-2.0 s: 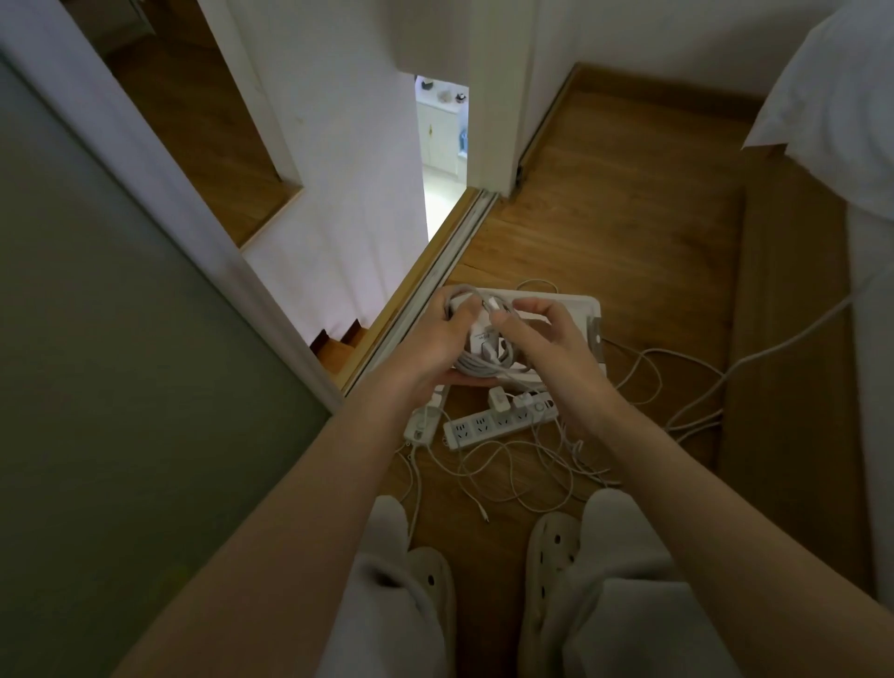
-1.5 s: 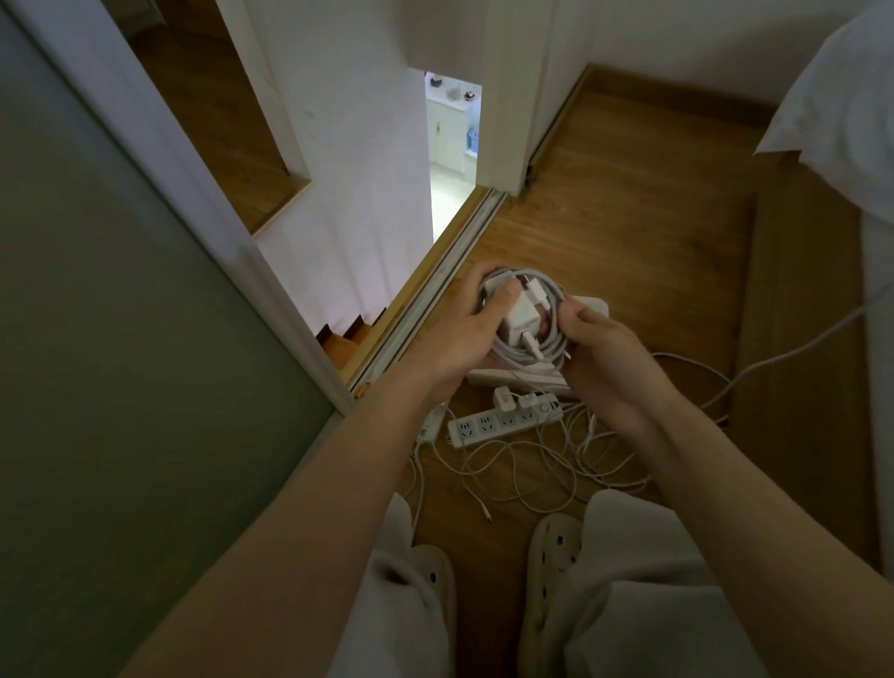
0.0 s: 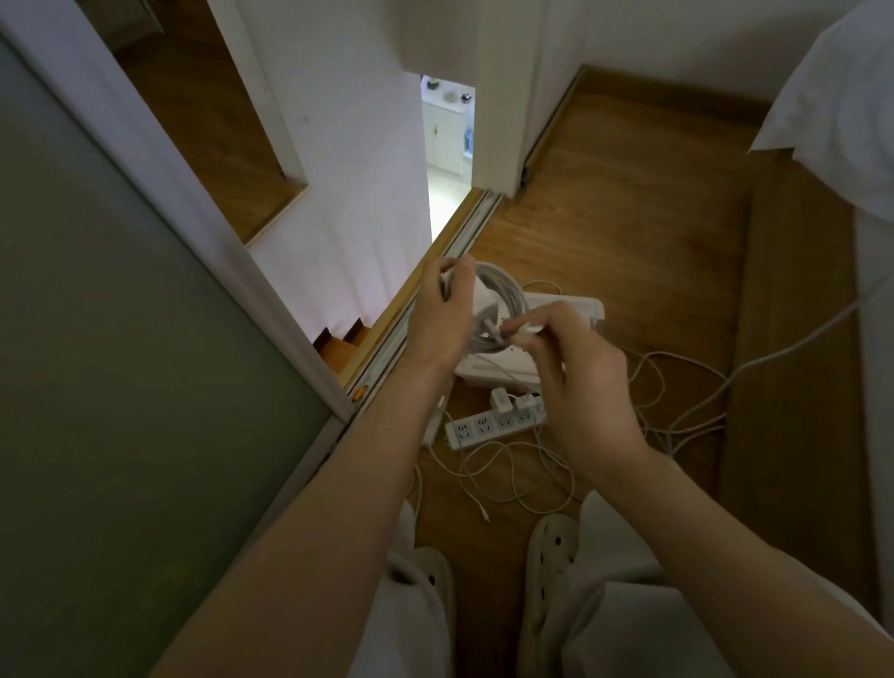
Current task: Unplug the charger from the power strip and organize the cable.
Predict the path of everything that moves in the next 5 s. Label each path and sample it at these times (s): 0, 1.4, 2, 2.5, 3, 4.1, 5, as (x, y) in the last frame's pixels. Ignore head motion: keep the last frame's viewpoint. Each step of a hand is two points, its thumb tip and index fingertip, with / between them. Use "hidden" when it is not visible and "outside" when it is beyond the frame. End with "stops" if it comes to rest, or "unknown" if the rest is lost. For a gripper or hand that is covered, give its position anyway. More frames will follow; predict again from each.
white charger with coiled grey cable: (485, 305) (510, 346) (514, 337) (516, 332) (512, 333) (552, 316) (540, 317)
left hand: (462, 252)/(468, 261) (525, 313)/(519, 302) (519, 284)/(521, 296) (507, 282)/(515, 299) (504, 283)/(515, 304) (536, 271)/(542, 278) (555, 289)/(551, 270)
right hand: (518, 325)/(503, 326) (540, 353)/(522, 357) (535, 338)/(517, 336) (558, 305)/(525, 324) (522, 328)/(535, 292) (609, 287)/(580, 290) (549, 304)/(551, 279)

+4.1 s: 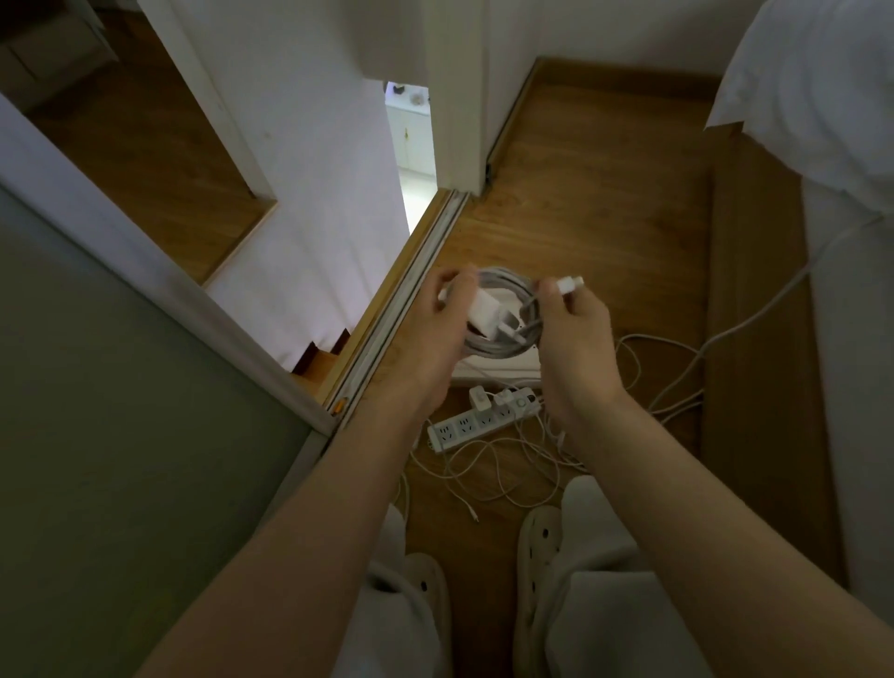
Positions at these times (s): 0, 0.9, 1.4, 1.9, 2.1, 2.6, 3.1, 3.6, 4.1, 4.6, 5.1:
white charger with coiled grey cable: (496, 313) (486, 315) (503, 338) (530, 327) (505, 323) (503, 327) (510, 330) (521, 333) (523, 333) (517, 330) (520, 339)
white perforated box lid: (503, 350) (503, 350) (503, 350) (503, 350) (503, 350) (503, 350) (503, 350) (503, 350) (503, 350) (503, 350) (521, 305)
left hand: (476, 270)/(485, 276) (496, 286)/(490, 268) (489, 307)/(500, 304) (462, 333)/(457, 324) (454, 339)/(438, 329) (446, 329)/(439, 330) (458, 319)/(454, 302) (522, 326)/(517, 310) (525, 327)/(519, 311) (520, 330)/(506, 311) (496, 377)/(501, 364)
right hand: (546, 280)/(520, 284) (493, 301)/(495, 276) (480, 358)/(502, 322) (517, 340)/(541, 318) (497, 336)/(518, 311) (495, 336)/(515, 319) (499, 339)/(521, 321) (550, 327)/(574, 304) (585, 339)/(582, 329) (515, 335)/(531, 304) (516, 348)/(530, 336)

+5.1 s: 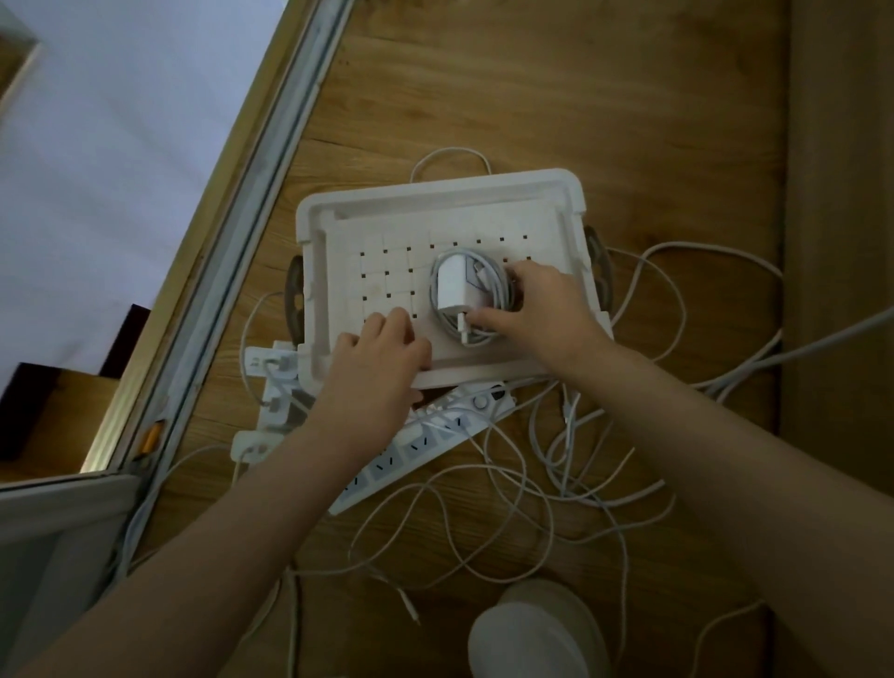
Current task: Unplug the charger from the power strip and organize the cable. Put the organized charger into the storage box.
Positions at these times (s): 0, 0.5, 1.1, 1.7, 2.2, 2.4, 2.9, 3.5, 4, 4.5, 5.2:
white charger with coiled grey cable: (468, 294) (546, 211) (642, 49) (454, 274) (457, 274) (443, 291) (439, 298) (428, 299) stops
white perforated box lid: (443, 275) (496, 232) (446, 40) (261, 224) (271, 234) stops
white plastic storage box: (447, 294) (505, 253) (523, 243) stops
left hand: (427, 376)/(434, 345) (478, 312)/(495, 289) (461, 172)/(456, 153) (298, 256)/(281, 247) (382, 249)/(365, 222) (396, 282)/(373, 225) (401, 279)/(382, 213) (361, 395)/(360, 386) (391, 471)/(376, 420) (381, 476)/(379, 430) (388, 475)/(375, 431)
right hand: (461, 313)/(489, 280) (537, 232)/(560, 203) (615, 88)/(661, 39) (449, 284)/(468, 261) (460, 272)/(472, 264) (446, 284)/(461, 273) (458, 291)/(473, 273) (446, 414)/(431, 412) (384, 444)/(366, 404) (381, 442)/(392, 427) (395, 500)/(396, 471)

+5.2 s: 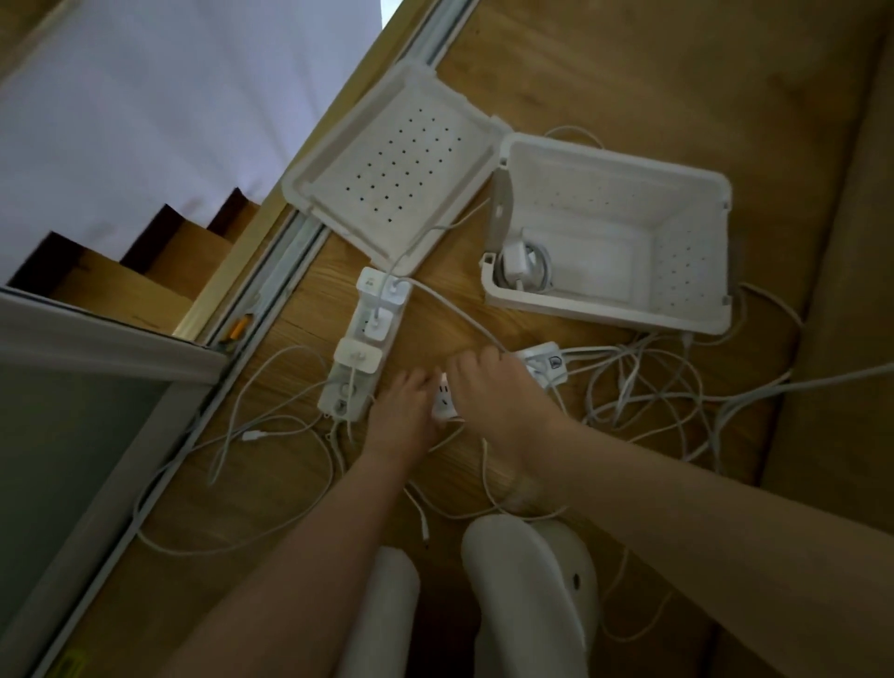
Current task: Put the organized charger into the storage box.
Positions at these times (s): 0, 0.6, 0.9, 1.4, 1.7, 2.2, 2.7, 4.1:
white charger with white cable: hidden (643, 258) (793, 152) hidden hidden hidden hidden hidden
left hand: (449, 408)/(441, 369) (594, 289)/(647, 342) (843, 151)/(802, 181) unknown
right hand: (471, 424)/(476, 400) (595, 268)/(680, 208) (749, 387)/outside unknown

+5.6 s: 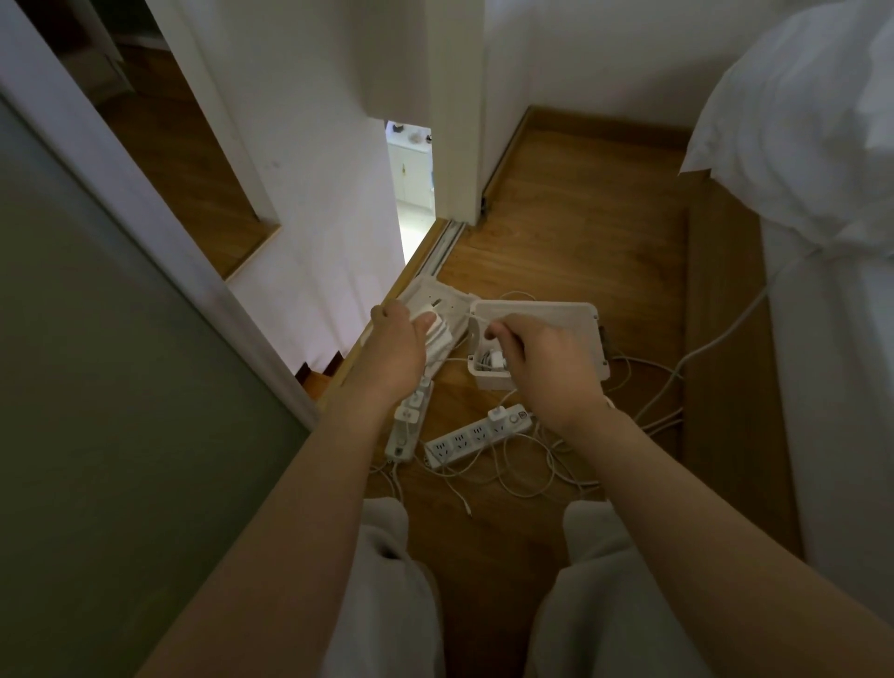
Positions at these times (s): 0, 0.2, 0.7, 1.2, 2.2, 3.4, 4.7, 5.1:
white charger with white cable: (433, 331) (427, 324) (417, 304) (455, 357) (459, 380) (477, 325) (477, 321) (468, 312)
left hand: (424, 304)/(407, 305) (413, 297)/(397, 306) (403, 286)/(421, 295) (454, 305)/(458, 333) (441, 370)/(449, 362) (491, 324)/(461, 306) (476, 306)/(462, 296) (461, 295)/(456, 296)
right hand: (494, 323)/(485, 334) (453, 353)/(442, 347) (440, 381)/(423, 377) (495, 339)/(493, 354) (457, 376)/(447, 351) (505, 327)/(494, 347) (534, 358)/(507, 352) (528, 348)/(504, 340)

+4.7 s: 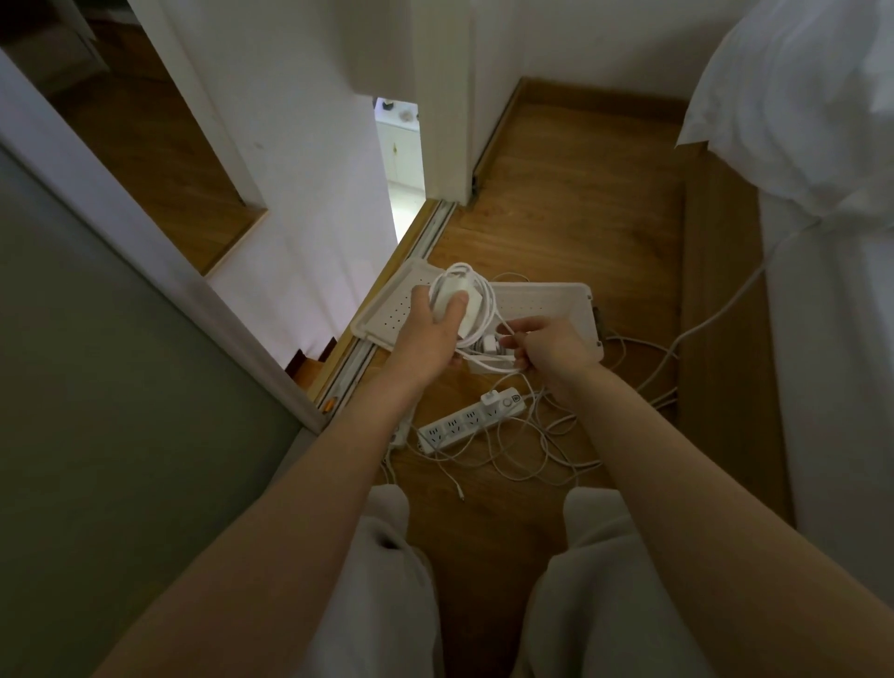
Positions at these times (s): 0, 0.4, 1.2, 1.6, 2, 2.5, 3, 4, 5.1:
white charger with white cable: (462, 305) (452, 295) (472, 307) (468, 305) (428, 315) (463, 292) (470, 296) (474, 318) (444, 284)
left hand: (460, 288)/(447, 278) (443, 278)/(439, 279) (470, 296)/(466, 296) (467, 295)/(456, 296) (432, 301)/(410, 303) (446, 276)/(454, 277) (456, 278)/(463, 279) (480, 306)/(467, 309) (432, 267)/(432, 279)
right hand: (522, 342)/(495, 336) (516, 331)/(491, 323) (503, 312)/(503, 300) (481, 320)/(481, 320) (501, 280)/(480, 291) (525, 303)/(511, 324) (507, 311)/(490, 317) (490, 321)/(489, 311) (537, 307)/(513, 316)

